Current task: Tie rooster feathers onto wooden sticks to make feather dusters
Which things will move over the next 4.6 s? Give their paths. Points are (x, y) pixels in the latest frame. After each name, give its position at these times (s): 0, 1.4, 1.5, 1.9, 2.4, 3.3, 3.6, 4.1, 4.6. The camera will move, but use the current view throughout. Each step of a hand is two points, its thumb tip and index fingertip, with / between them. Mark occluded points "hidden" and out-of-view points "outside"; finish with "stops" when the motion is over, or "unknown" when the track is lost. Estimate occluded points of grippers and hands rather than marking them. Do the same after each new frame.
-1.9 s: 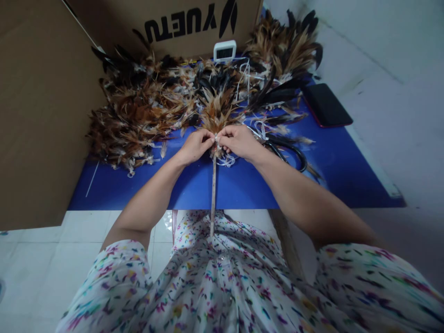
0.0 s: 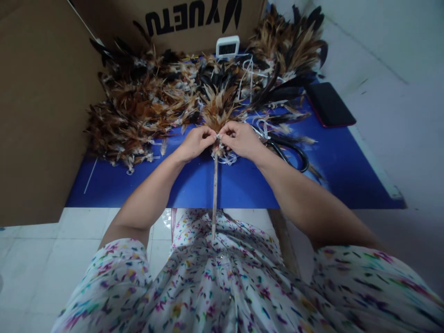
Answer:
feather duster on wooden stick: (217, 135) (217, 134) (217, 134) (216, 134) (216, 135) (217, 136) (219, 131) (223, 109) (223, 111)
left hand: (214, 138)/(215, 141) (217, 141)/(215, 142) (215, 141)/(215, 142) (214, 142)/(214, 143) (209, 145)/(212, 145) (212, 145)/(210, 139) (218, 142)/(211, 133) (217, 122)/(205, 120) (221, 117)/(225, 137)
right hand: (219, 137)/(219, 138) (219, 138)/(217, 139) (219, 138)/(216, 139) (219, 138)/(217, 139) (223, 139)/(221, 140) (223, 139)/(223, 136) (212, 141)/(224, 132) (222, 124)/(237, 110) (220, 126)/(232, 109)

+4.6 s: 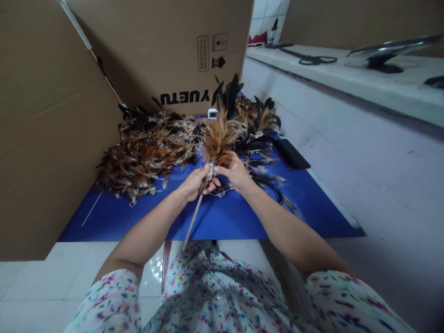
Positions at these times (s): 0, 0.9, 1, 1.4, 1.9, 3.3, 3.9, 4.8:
feather duster on wooden stick: (215, 157) (192, 147) (188, 146) (185, 147) (189, 145) hidden (189, 151) (185, 147)
large black-handled scissors: (266, 184) (266, 184) (266, 184) (266, 184) (266, 184) (266, 184) (266, 184) (255, 185)
left hand: (214, 162)/(217, 175) (196, 154)/(196, 160) (193, 154)/(193, 159) (192, 153)/(191, 158) (186, 151)/(199, 156) unknown
right hand: (214, 168)/(222, 155) (204, 174)/(207, 176) (196, 184)/(200, 185) (185, 196)/(193, 195) (184, 197)/(193, 195) (196, 187)/(200, 189) (221, 182)/(219, 181) (265, 184)/(265, 175)

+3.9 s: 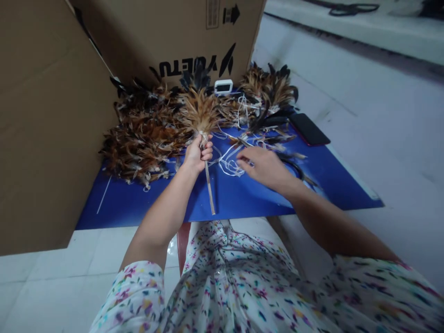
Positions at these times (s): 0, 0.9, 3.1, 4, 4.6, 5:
feather duster on wooden stick: (202, 130) (197, 125) hidden (216, 133) (216, 129) (224, 129)
large black-handled scissors: (286, 162) (279, 163) (324, 176) stops
small brown feather tuft: hidden hidden (162, 142) (203, 121) (230, 121) (228, 125)
right hand: (240, 162)/(237, 162) (286, 162)/(286, 152) (166, 159)/(163, 159) (199, 132)/(206, 134) (230, 131)/(233, 132) (221, 138)/(229, 139)

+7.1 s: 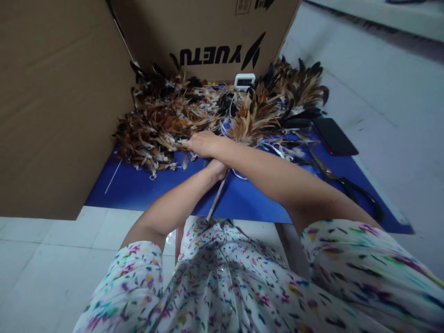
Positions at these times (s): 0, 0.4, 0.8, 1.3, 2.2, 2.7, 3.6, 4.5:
feather duster on wooden stick: (243, 134) (244, 127) (243, 140) (254, 130) (259, 131) (249, 127) (246, 120) (248, 124)
small brown feather tuft: (190, 139) (189, 128) (240, 116) (256, 127) (250, 132) hidden hidden hidden
left hand: (232, 151)/(237, 148) (240, 148)/(239, 150) (241, 142)/(241, 149) (245, 142)/(249, 146) (254, 150)/(250, 150) (251, 141)/(240, 144) (245, 142)/(240, 148) (237, 132)/(248, 146)
right hand: (197, 149)/(194, 155) (191, 136)/(191, 135) (235, 109)/(236, 111) (257, 147)/(251, 148) (255, 145)/(251, 142) (277, 125)/(275, 129) (230, 120)/(228, 133) (236, 121)/(226, 140)

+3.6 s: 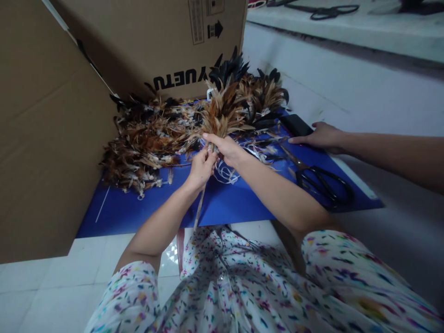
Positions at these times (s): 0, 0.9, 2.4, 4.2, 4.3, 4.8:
feather duster on wooden stick: (215, 132) (217, 135) (221, 133) (210, 141) (211, 139) (212, 145)
left hand: (218, 151)/(214, 157) (210, 143)/(222, 154) (218, 150)/(224, 155) (217, 165)/(209, 162) (217, 165)/(210, 163) (217, 156)/(211, 160)

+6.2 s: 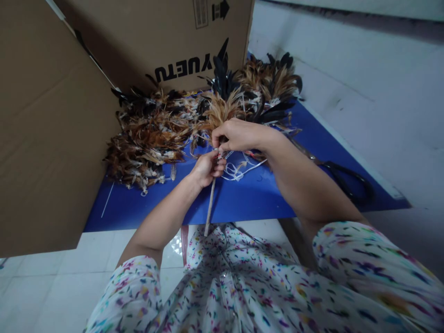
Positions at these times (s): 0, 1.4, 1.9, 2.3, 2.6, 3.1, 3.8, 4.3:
feather duster on wooden stick: (220, 139) (216, 135) (214, 132) (217, 130) (218, 129) (225, 123) stops
left hand: (221, 151)/(220, 155) (219, 147)/(216, 154) (219, 148)/(217, 152) (224, 145)/(220, 152) (225, 146)/(220, 151) (217, 146)/(228, 148) (221, 141)/(226, 155) (226, 151)/(233, 155)
right hand: (221, 150)/(216, 152) (233, 106)/(231, 106) (213, 144)/(224, 154) (204, 139)/(212, 144) (207, 136)/(210, 147) (214, 127)/(211, 144) (212, 130)/(204, 146) (214, 133)/(203, 149)

